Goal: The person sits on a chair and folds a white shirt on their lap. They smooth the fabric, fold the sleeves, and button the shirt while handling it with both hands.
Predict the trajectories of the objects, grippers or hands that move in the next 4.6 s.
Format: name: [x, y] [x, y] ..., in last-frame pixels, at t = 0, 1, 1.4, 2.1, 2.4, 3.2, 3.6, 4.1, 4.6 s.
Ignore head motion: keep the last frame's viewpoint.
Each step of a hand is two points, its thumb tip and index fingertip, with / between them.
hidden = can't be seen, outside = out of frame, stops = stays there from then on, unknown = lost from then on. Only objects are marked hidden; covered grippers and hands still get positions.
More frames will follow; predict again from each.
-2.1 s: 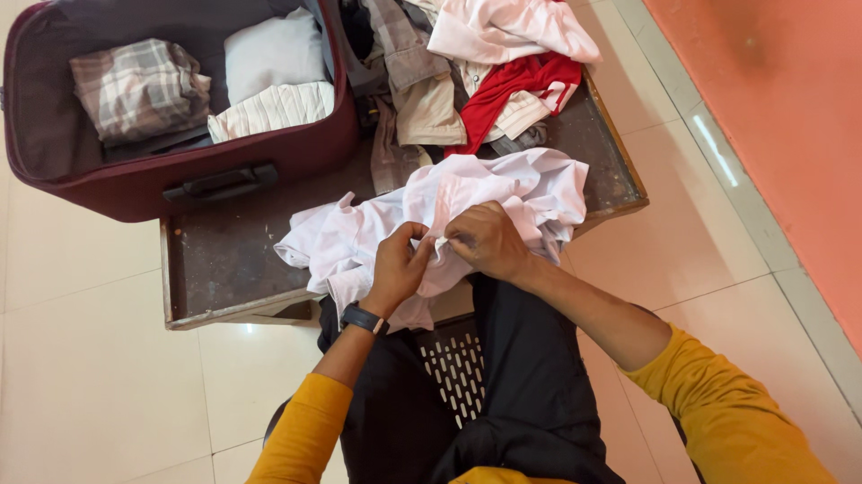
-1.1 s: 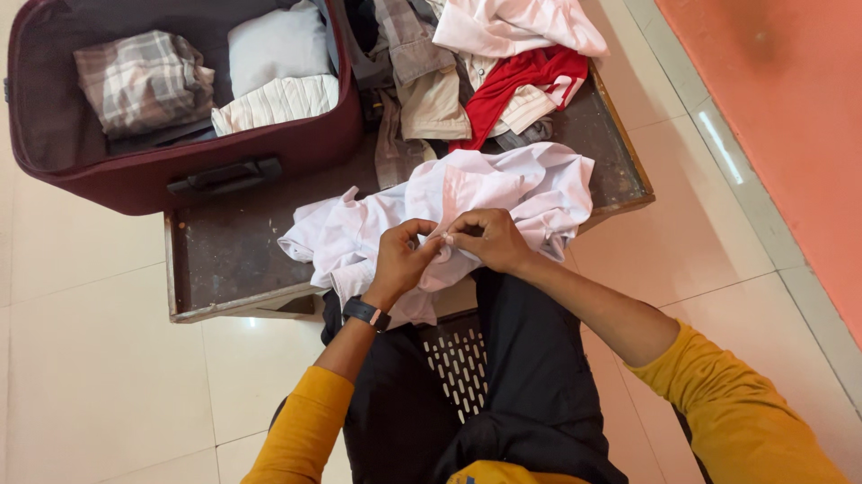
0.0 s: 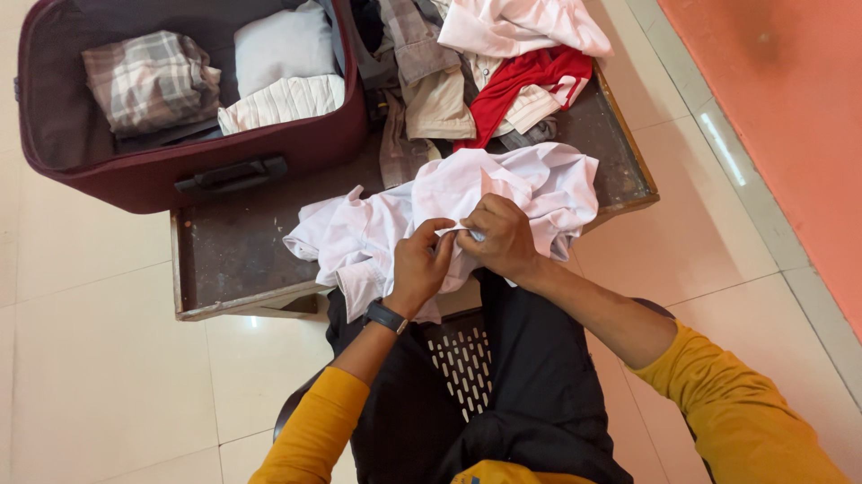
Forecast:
white button-up shirt: [442, 208] [450, 222] [473, 214] [456, 215] [462, 210] [459, 187] [454, 195] [425, 181] [457, 183]
left hand: [452, 234]/[451, 225] [440, 239]/[424, 223] [417, 281]/[410, 242] [342, 215]/[328, 206] [409, 258]/[370, 236] [315, 205]/[305, 196] [400, 230]/[398, 213] [293, 209]/[302, 203] [325, 211]/[332, 199]
right hand: [464, 233]/[471, 227] [531, 164]/[534, 162] [685, 134]/[683, 127] [512, 171]/[514, 166] [553, 143]/[559, 147] [500, 189]/[500, 183] [476, 249]/[469, 230] [510, 168]/[517, 158] [579, 135]/[570, 123]

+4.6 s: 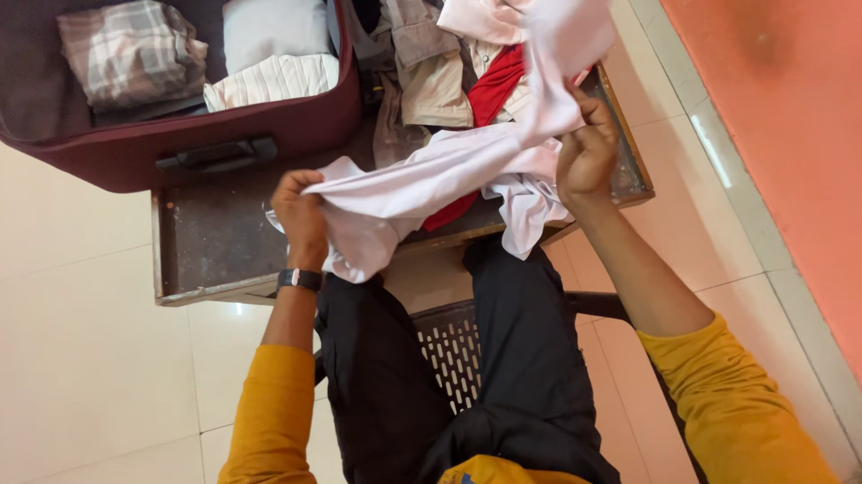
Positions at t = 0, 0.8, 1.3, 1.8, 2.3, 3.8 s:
white button-up shirt: [451, 168] [436, 179] [439, 180] [423, 183] [439, 192] [415, 208]
left hand: [315, 194]/[323, 182] [310, 189]/[333, 184] [372, 197]/[381, 192] [214, 200]/[216, 184] [404, 232]/[422, 183] [418, 211]/[417, 194]
right hand: [575, 123]/[566, 110] [454, 306]/[437, 271] [423, 275]/[416, 237] [475, 272]/[462, 267] [499, 152]/[485, 157] [446, 216]/[443, 197]

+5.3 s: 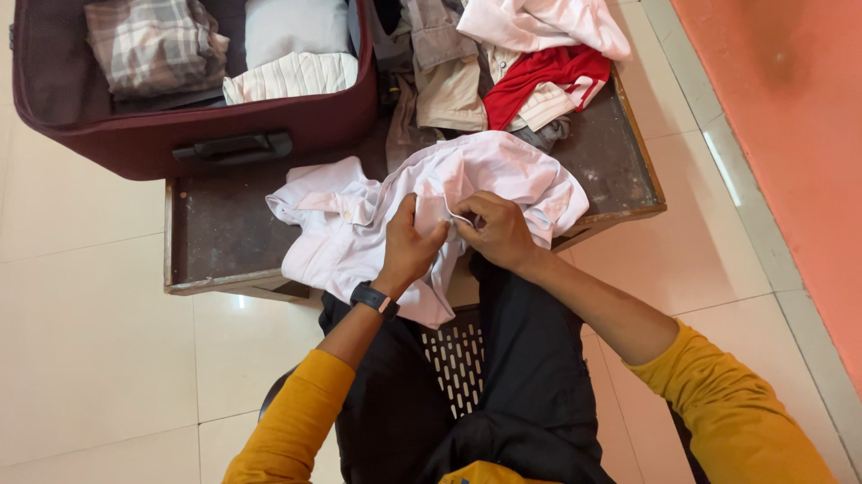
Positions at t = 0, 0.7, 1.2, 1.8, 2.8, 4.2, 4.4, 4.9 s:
white button-up shirt: [428, 208] [429, 208] [431, 208] [427, 199] [427, 200] [434, 226] [437, 230] [452, 227]
left hand: [446, 222]/[426, 205] [448, 223]/[429, 200] [452, 225]/[429, 193] [443, 229]/[448, 221] [442, 228]/[448, 215] [405, 256]/[396, 270] [374, 227]/[349, 214] [406, 235]/[403, 211]
right hand: [457, 221]/[459, 211] [458, 230]/[458, 217] [461, 232]/[469, 222] [462, 232]/[463, 223] [457, 231]/[462, 223] [477, 230]/[465, 174] [495, 220]/[484, 214] [502, 207]/[499, 203]

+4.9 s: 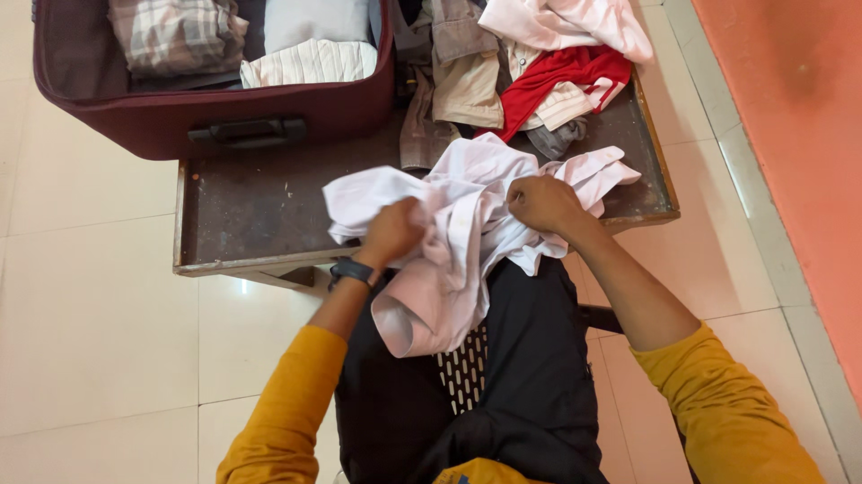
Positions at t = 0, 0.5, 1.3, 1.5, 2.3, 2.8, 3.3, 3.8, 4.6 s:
white button-up shirt: [465, 222] [480, 230] [483, 237] [499, 243] [483, 240] [484, 239] [480, 249] stops
left hand: [418, 227]/[416, 203] [468, 238]/[465, 255] [445, 221]/[443, 212] [474, 255]/[474, 242] [441, 202]/[452, 192] [456, 218]/[457, 199] [454, 206]/[452, 198] [455, 207]/[446, 193] [462, 210]/[449, 196]
right hand: [516, 205]/[513, 200] [481, 210]/[479, 197] [498, 197]/[496, 173] [485, 197]/[480, 187] [489, 197]/[496, 169] [513, 173]/[525, 157] [468, 218]/[478, 203] [473, 218]/[475, 208] [467, 220]/[471, 212]

